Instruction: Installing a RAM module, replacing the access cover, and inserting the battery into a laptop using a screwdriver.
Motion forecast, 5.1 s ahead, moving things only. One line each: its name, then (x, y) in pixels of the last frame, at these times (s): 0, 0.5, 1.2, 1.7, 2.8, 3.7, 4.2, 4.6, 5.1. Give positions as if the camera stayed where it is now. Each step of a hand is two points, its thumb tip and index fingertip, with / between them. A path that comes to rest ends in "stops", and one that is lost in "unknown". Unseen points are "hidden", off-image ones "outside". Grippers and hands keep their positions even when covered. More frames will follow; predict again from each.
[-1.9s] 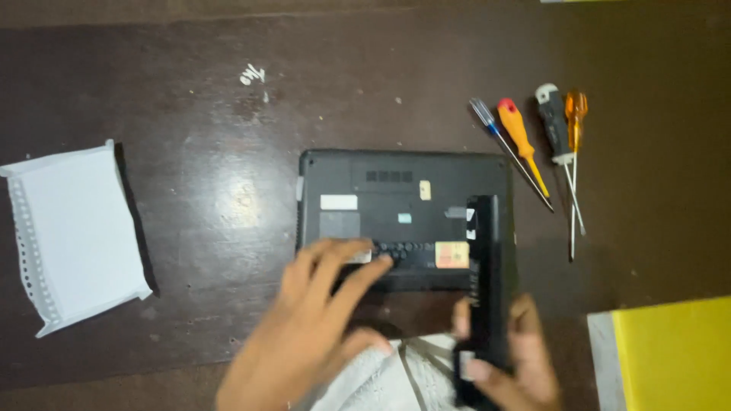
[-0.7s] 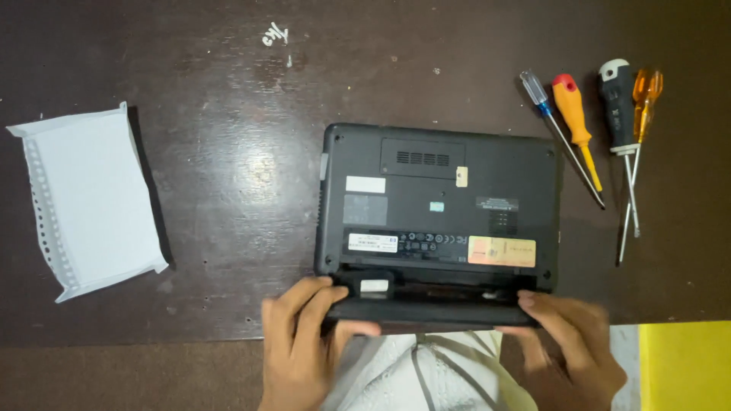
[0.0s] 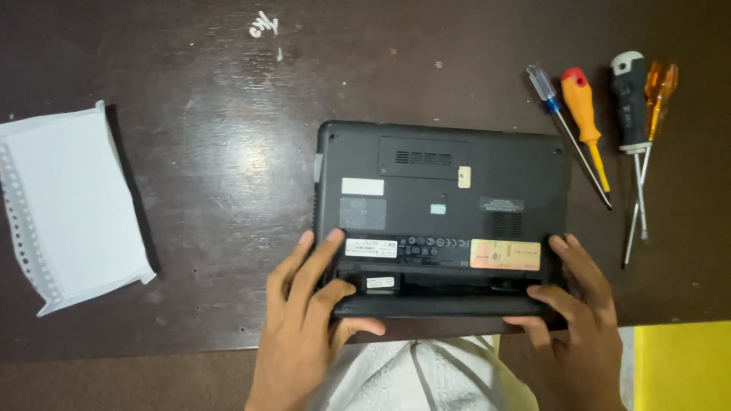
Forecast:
black laptop: (440, 211) (439, 208) (443, 203) (440, 202) (379, 215) (395, 192) stops
long black laptop battery: (437, 300) (438, 294) (443, 280) (441, 274) (427, 155) (389, 104) stops
clear and blue screwdriver: (564, 127) (564, 127) (564, 127) (564, 127) (564, 127) (564, 127) (561, 123) (551, 148) (533, 180)
orange screwdriver with red cap: (586, 124) (586, 124) (586, 124) (586, 124) (586, 124) (586, 124) (580, 125) (572, 153) (556, 183)
black and white screwdriver: (634, 143) (634, 143) (634, 143) (634, 143) (634, 143) (634, 143) (605, 118) (602, 160) (583, 189)
left hand: (385, 329)/(350, 293) (386, 327)/(358, 281) (378, 298)/(358, 212) (395, 291)/(375, 185) (447, 342)/(368, 275) (374, 282)/(312, 195) stops
right hand: (517, 308)/(532, 293) (516, 301)/(545, 288) (513, 291)/(538, 250) (508, 297)/(542, 229) (433, 192)/(442, 149) (589, 160)/(650, 113) (566, 152)/(594, 140) (559, 177)/(583, 189) (554, 210)/(566, 227)

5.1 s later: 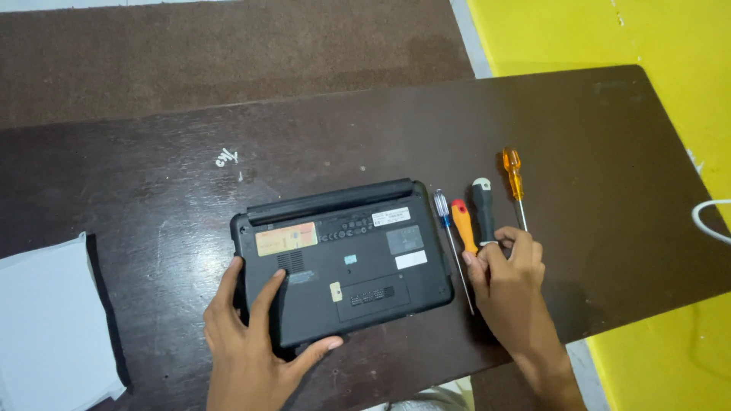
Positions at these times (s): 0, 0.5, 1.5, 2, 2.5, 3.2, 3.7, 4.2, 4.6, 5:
left hand: (339, 346)/(280, 274) (339, 345)/(280, 274) (281, 314)/(254, 270) (270, 310)/(245, 271) (272, 311)/(247, 272) (224, 307)/(219, 283) (228, 309)/(218, 285) (220, 310)/(224, 291) (227, 312)/(237, 290) (229, 312)/(237, 288)
right hand: (469, 258)/(483, 270) (516, 232)/(538, 219) (559, 241)/(555, 231) unknown

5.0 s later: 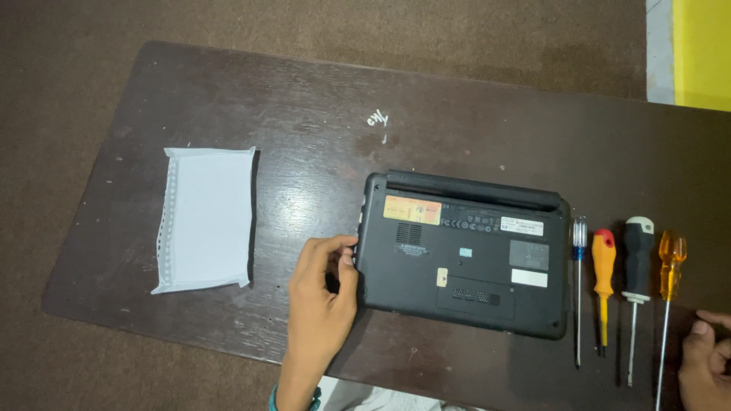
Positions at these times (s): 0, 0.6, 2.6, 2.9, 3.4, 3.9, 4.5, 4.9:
orange screwdriver with red cap: (603, 283) (603, 283) (603, 283) (603, 283) (603, 283) (600, 266) (643, 265) (550, 239)
white folded paper tray: (206, 219) (206, 219) (225, 221) (239, 220) stops
left hand: (345, 258)/(357, 240) (345, 255)/(355, 246) (272, 234)/(259, 211) (393, 270)/(367, 225) (411, 272)/(377, 217) (413, 272)/(378, 216) (406, 269)/(384, 222) (398, 263)/(386, 225)
right hand: (700, 322)/(696, 317) (693, 323)/(692, 313) (675, 313)/(684, 276) (629, 324)/(622, 309) (590, 317)/(582, 304) (597, 271)/(616, 234) (666, 237)/(650, 226) (550, 239)/(554, 219)

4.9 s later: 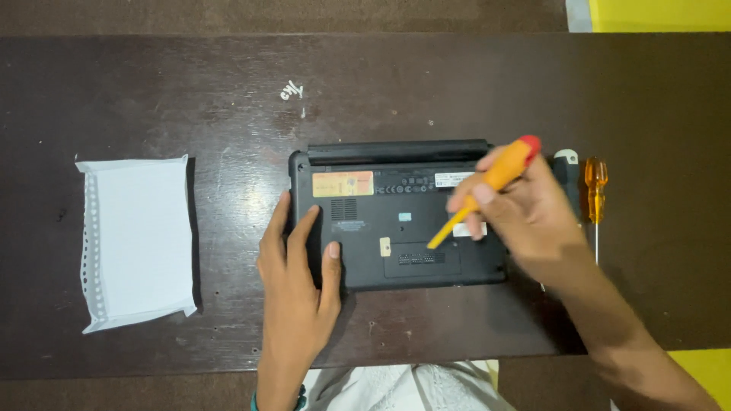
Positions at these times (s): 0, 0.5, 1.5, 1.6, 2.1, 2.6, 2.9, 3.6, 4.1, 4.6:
orange screwdriver with red cap: (482, 192) (440, 204) (396, 240) (396, 239) (414, 225) (404, 232) (402, 232) (398, 255) (407, 237) (403, 252)
left hand: (331, 249)/(315, 209) (332, 245)/(315, 207) (338, 246)/(330, 212) (354, 254)/(361, 202) (405, 257)/(420, 237) (395, 254)/(378, 236) (387, 264)/(395, 238) (392, 271)/(381, 249) (396, 264)/(392, 249) (390, 258)/(400, 252)
right hand: (479, 193)/(481, 172) (428, 209)/(432, 181) (376, 255)/(376, 228) (390, 286)/(382, 231) (420, 264)/(408, 223) (401, 265)/(392, 226) (398, 250)/(394, 214) (405, 261)/(386, 244) (403, 264)/(391, 216) (403, 280)/(373, 234)

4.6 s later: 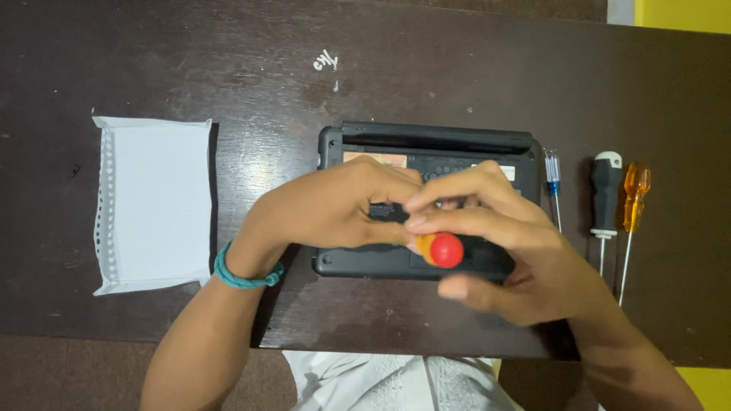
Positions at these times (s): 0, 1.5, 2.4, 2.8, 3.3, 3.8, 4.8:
orange screwdriver with red cap: (433, 247) (429, 248) (554, 217) (560, 216) (571, 211) (571, 209) (543, 241)
left hand: (425, 252)/(436, 247) (421, 245)/(418, 246) (511, 231)/(515, 234) (513, 228)/(516, 233) (519, 229)/(530, 229) (520, 230)/(532, 228) (517, 251)/(503, 242)
right hand: (444, 279)/(413, 226) (458, 252)/(409, 224) (526, 231)/(597, 179) (526, 232)/(600, 185) (532, 226)/(607, 178) (533, 221)/(603, 171) (534, 263)/(543, 207)

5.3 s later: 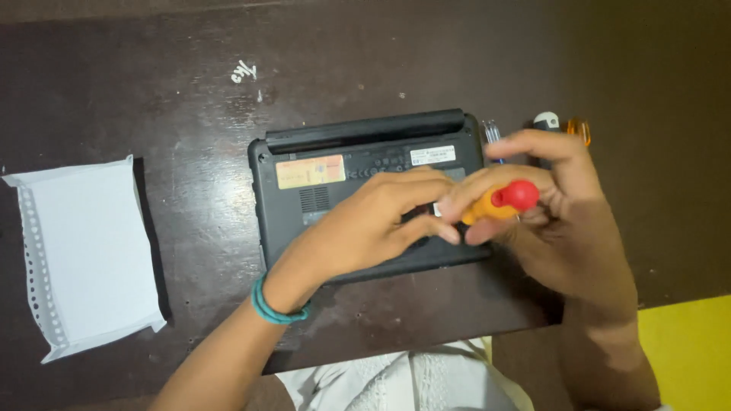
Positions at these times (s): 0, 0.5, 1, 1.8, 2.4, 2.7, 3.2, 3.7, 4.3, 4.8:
clear and blue screwdriver: (493, 136) (493, 136) (493, 136) (493, 136) (493, 136) (493, 136) (515, 170) (578, 209) (552, 226) (548, 212)
orange screwdriver with red cap: (487, 207) (479, 211) (466, 217) (473, 214) (623, 143) (612, 180) (610, 173) stops
black vented access cover: (420, 252) (420, 252) (420, 252) (420, 252) (420, 252) (420, 252) (420, 252) (420, 252) (420, 252) (395, 246)
left hand: (460, 224)/(457, 221) (451, 225)/(467, 222) (448, 225)/(465, 210) (453, 231)/(461, 226) (411, 281)/(390, 220) (408, 283)/(381, 233) (428, 277)/(379, 231) (427, 274)/(378, 231) (427, 273)/(378, 231) (421, 275)/(380, 230)
right hand: (469, 221)/(486, 166) (486, 217)/(473, 189) (479, 234)/(462, 192) (467, 227)/(478, 182) (613, 148)/(633, 110) (602, 179)/(621, 156) (502, 173)/(500, 158) (558, 200)/(582, 201) (554, 232)/(574, 224) (548, 205)/(565, 203)

